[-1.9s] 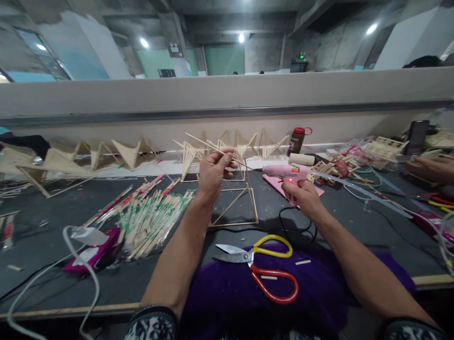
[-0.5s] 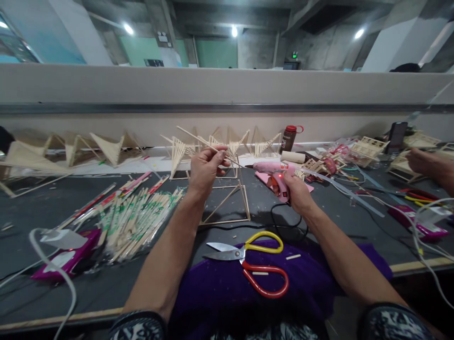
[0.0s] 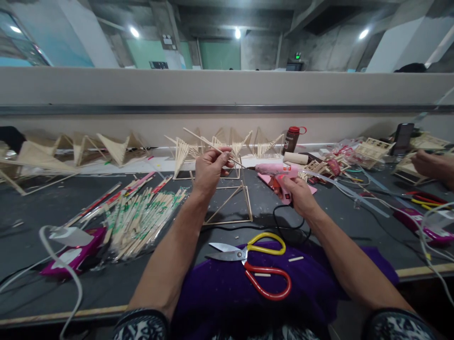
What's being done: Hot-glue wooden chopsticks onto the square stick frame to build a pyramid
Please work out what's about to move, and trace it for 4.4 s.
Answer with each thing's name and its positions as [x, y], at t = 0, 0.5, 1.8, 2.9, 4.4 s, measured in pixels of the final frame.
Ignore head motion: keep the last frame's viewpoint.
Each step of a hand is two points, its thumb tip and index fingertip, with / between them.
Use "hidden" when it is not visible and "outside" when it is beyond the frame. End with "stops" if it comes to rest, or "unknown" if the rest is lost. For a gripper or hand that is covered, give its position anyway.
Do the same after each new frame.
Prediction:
pink hot glue gun: [281, 172] [280, 173] [280, 174] [279, 174] [271, 176]
left hand: [231, 152]/[231, 151] [231, 153]/[230, 151] [231, 153]/[231, 152] [230, 152]/[230, 150] [224, 150]/[221, 151]
right hand: [281, 177]/[275, 184] [275, 184]/[278, 194] [275, 184]/[282, 197] [272, 185]/[276, 192] [267, 187]/[261, 186]

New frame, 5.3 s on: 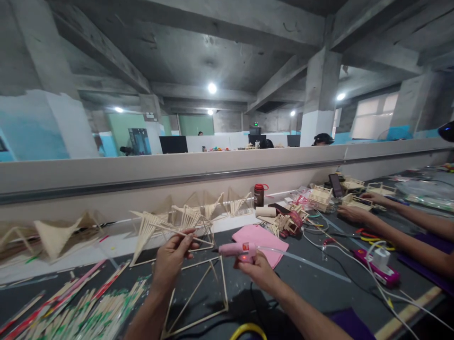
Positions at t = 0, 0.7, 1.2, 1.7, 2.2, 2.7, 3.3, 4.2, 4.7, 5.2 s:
pink hot glue gun: [243, 251] [249, 246] [249, 246] [249, 246] [249, 246] [249, 246] [249, 247] [251, 241] [250, 244] [249, 248]
left hand: [196, 233]/[194, 231] [198, 235]/[199, 230] [200, 235]/[202, 230] stops
right hand: [238, 266]/[233, 266] [245, 262]/[242, 261] [246, 259]/[247, 267] [246, 259]/[253, 273] [245, 259]/[253, 274] [246, 258]/[253, 273] [245, 258]/[252, 271] [251, 266]/[245, 251] [249, 258]/[244, 256] [247, 259]/[243, 265]

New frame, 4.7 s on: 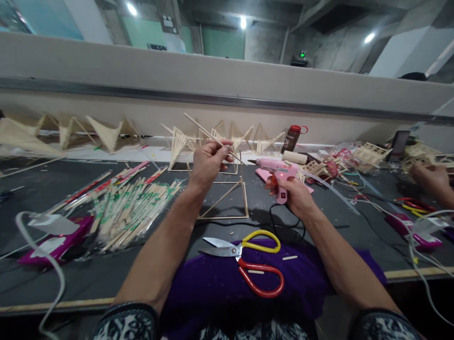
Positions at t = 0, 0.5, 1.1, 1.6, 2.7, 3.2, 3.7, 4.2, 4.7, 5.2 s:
pink hot glue gun: [280, 170] [278, 174] [278, 172] [277, 172] [287, 167] [287, 157] [268, 150] [266, 150] [281, 162] [284, 168]
wooden chopstick: [215, 139] [216, 141] [215, 141] [214, 139] [217, 141] [242, 162] [250, 165] [244, 163] [255, 170] [263, 178]
left hand: [231, 147]/[232, 145] [231, 149]/[233, 146] [232, 147]/[233, 146] [231, 147]/[233, 145] [234, 146]/[235, 144] [268, 174]/[268, 172] [273, 181]/[270, 186] [273, 176]/[263, 189] [283, 192]/[271, 202] [283, 197]/[270, 207]
right hand: [277, 182]/[270, 180] [274, 183]/[267, 188] [275, 180]/[276, 194] [274, 181]/[267, 187] [287, 172]/[275, 175] [291, 160]/[277, 159] [272, 155]/[255, 158] [284, 193]/[280, 182] [314, 182]/[312, 182] [315, 185]/[307, 188]

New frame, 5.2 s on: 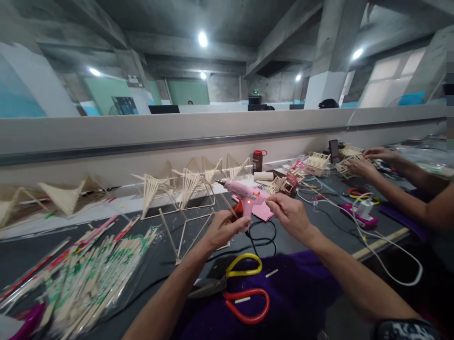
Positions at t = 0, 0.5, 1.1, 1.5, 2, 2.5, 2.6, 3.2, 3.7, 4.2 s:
pink hot glue gun: [245, 195] [247, 197] [246, 196] [247, 198] [247, 201] [246, 199] [245, 199] [263, 188] [255, 197] [253, 199]
wooden chopstick: [231, 207] [232, 209] [232, 208] [234, 208] [238, 210] [233, 205] [232, 206] [201, 190] [186, 185] [188, 185]
left hand: [249, 219]/[242, 231] [252, 221]/[244, 232] [252, 220]/[244, 229] [253, 221]/[245, 229] [254, 223]/[246, 232] [252, 222]/[246, 230] [252, 222]/[247, 230] [215, 190]/[211, 187] [201, 183]/[202, 183] [203, 185]/[205, 183]
right hand: [269, 203]/[266, 206] [266, 204]/[269, 211] [269, 203]/[269, 208] [269, 203]/[271, 214] [267, 201]/[268, 211] [247, 214]/[244, 218] [244, 211]/[240, 219] [262, 193]/[255, 196] [254, 204]/[250, 205] [251, 206]/[248, 211]

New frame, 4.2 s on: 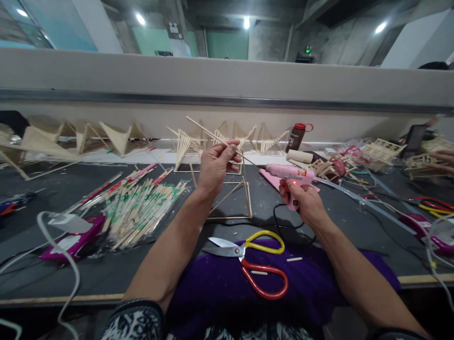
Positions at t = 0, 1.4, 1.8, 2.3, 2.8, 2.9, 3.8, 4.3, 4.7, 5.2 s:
wooden chopstick: [221, 141] [221, 141] [220, 140] [220, 141] [220, 140] [218, 138] [204, 132] stops
left hand: [237, 145]/[239, 144] [237, 144]/[238, 143] [236, 144]/[238, 143] [235, 144]/[237, 143] [235, 143]/[237, 143] [234, 142]/[236, 142] [220, 135]/[224, 136] [222, 136]/[225, 139] stops
right hand: [288, 183]/[281, 188] [288, 183]/[281, 188] [288, 183]/[281, 189] [287, 184]/[280, 188] [295, 179]/[285, 180] [292, 187]/[285, 177] [287, 188]/[284, 175] [287, 189]/[282, 174] [294, 186]/[285, 174] [295, 180]/[292, 177]

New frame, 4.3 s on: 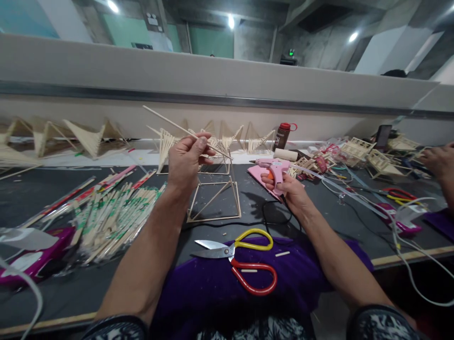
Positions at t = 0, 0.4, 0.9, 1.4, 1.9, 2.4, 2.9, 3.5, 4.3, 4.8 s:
pink hot glue gun: [277, 168] [276, 168] [284, 169] [283, 178] stops
wooden chopstick: [188, 132] [188, 132] [189, 132] [202, 150] [206, 158] [209, 162] stops
left hand: [208, 137]/[211, 139] [208, 136]/[211, 137] [208, 139]/[211, 141] [217, 158]/[216, 157] [224, 172]/[223, 170] [227, 173]/[226, 172] stops
right hand: [274, 187]/[270, 173] [281, 185]/[272, 173] [282, 179]/[279, 175] [283, 182]/[284, 182] [273, 184]/[271, 179] [251, 179]/[248, 180] [243, 183]/[240, 181] [242, 184]/[239, 183] [242, 185]/[239, 183] [238, 185]/[237, 186]

